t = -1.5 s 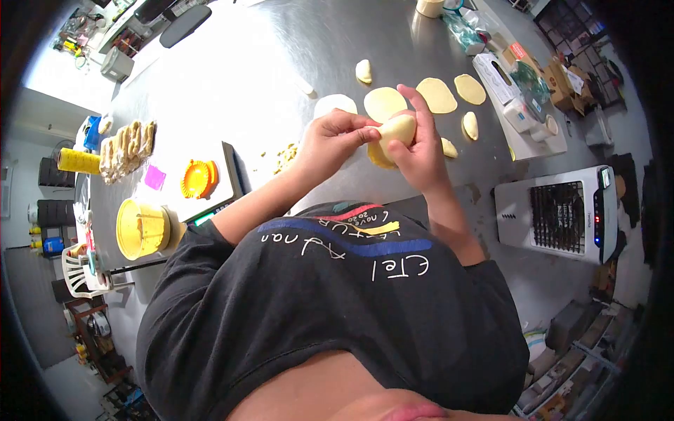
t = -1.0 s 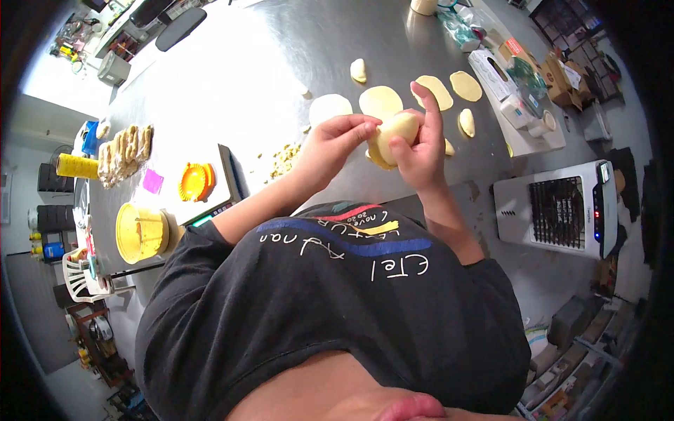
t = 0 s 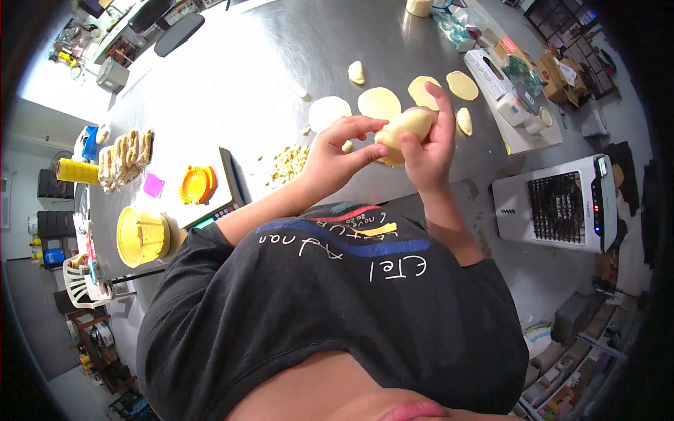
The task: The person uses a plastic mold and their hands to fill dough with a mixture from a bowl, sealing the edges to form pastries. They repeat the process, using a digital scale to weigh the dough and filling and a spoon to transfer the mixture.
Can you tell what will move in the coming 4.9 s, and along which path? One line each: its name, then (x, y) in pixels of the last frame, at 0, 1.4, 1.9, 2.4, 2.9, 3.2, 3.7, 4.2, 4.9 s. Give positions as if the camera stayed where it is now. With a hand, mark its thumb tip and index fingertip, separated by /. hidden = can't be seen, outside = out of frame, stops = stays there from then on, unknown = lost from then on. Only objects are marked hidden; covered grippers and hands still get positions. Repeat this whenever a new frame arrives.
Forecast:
crimped half-moon pastry: (404, 132) (420, 134) (425, 132) (418, 125) (420, 108) (428, 98) (445, 89) (442, 84) (459, 75)
left hand: (382, 147)/(383, 131) (382, 141)/(389, 139) (394, 149)/(395, 136) (379, 126)/(387, 125) (381, 128)/(382, 118) (382, 113)/(385, 108) (406, 116)/(406, 99) (389, 100)/(396, 96) (410, 98)/(412, 87)
right hand: (400, 133)/(426, 86) (418, 132)/(455, 92) (430, 131)/(464, 89) (426, 121)/(460, 81) (422, 99)/(476, 69) (433, 94)/(479, 61) (459, 84)/(505, 61) (451, 76)/(505, 60) (478, 71)/(525, 60)

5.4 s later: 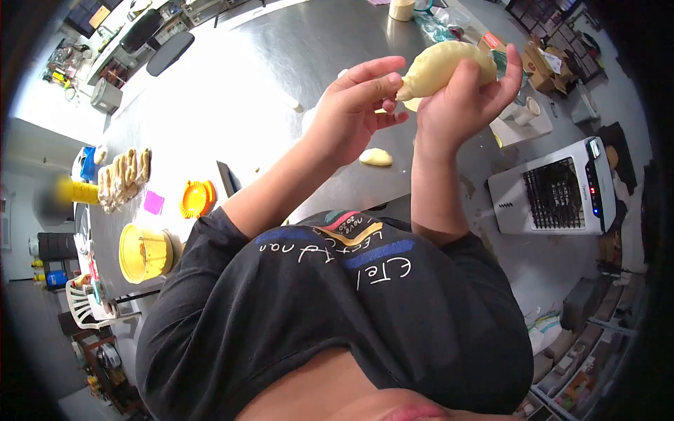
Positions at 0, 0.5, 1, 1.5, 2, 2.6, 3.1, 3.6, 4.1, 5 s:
crimped half-moon pastry: (444, 66) (453, 59) (454, 62) (453, 61) (448, 61) (441, 61) (449, 69) (452, 73) (411, 67) (218, 78)
left hand: (386, 75)/(402, 72) (403, 81)/(405, 67) (391, 72)/(410, 71) (403, 88)/(409, 73) (401, 83)/(406, 79) (386, 84)/(398, 74) (400, 95)/(400, 88) (400, 92)/(397, 74) (364, 92)/(359, 81) (190, 113)/(192, 107)
right hand: (466, 61)/(506, 49) (473, 58)/(516, 51) (477, 62)/(521, 54) (472, 61)/(520, 57) (468, 61)/(516, 53) (456, 60)/(508, 50) (476, 68)/(519, 57) (484, 68)/(521, 54) (437, 64)/(485, 49) (212, 76)/(242, 33)

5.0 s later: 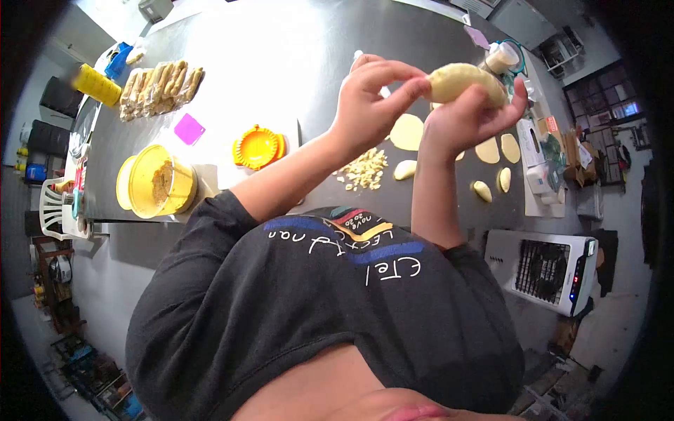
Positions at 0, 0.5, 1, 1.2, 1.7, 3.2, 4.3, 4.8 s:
crimped half-moon pastry: (463, 83) (347, 116) (338, 123) stops
flat dough disc: (406, 132) (406, 132) (406, 132) (406, 132) (408, 136) (404, 99) (259, 142) (258, 145)
left hand: (424, 90)/(422, 83) (291, 107)/(305, 109) (345, 123)/(347, 126) (396, 127)/(392, 128) (408, 122)/(405, 110) (362, 103)/(381, 113) (248, 141)/(247, 137) (245, 144)/(243, 135)
right hand: (478, 86)/(522, 85) (348, 107)/(363, 90) (367, 111)/(380, 98) (420, 125)/(422, 116) (416, 121)/(415, 115) (416, 101)/(411, 97) (271, 130)/(274, 113) (270, 133)/(273, 115)

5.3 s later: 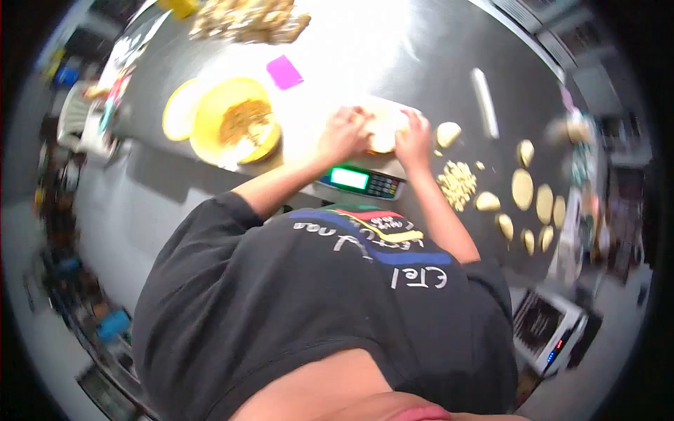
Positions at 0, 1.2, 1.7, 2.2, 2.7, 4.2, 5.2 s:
metal spoon: (232, 155) (242, 137) (236, 122) (239, 120) (226, 144) (401, 153) (406, 152)
metal spoon: hidden hidden (212, 99) (212, 88) (214, 88) (363, 148) (370, 149)
left hand: (366, 139)/(371, 121) (215, 104)/(217, 104) (192, 107)/(194, 107) (194, 110)/(194, 108) (196, 109)/(196, 107) (336, 169)/(337, 161) (350, 166)/(347, 163)
right hand: (401, 129)/(404, 110) (249, 150)/(247, 136) (237, 133)/(241, 129) (237, 124)/(241, 125) (232, 142)/(239, 141) (426, 179)/(415, 163) (431, 171)/(419, 157)

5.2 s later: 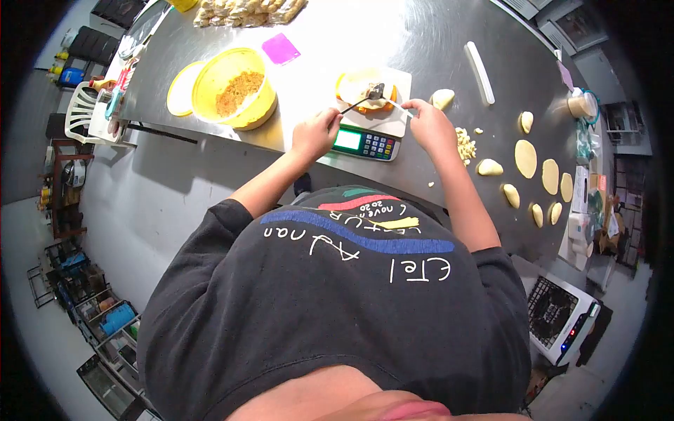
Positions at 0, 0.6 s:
right hand: (421, 119)/(409, 108) (436, 118)/(422, 110)

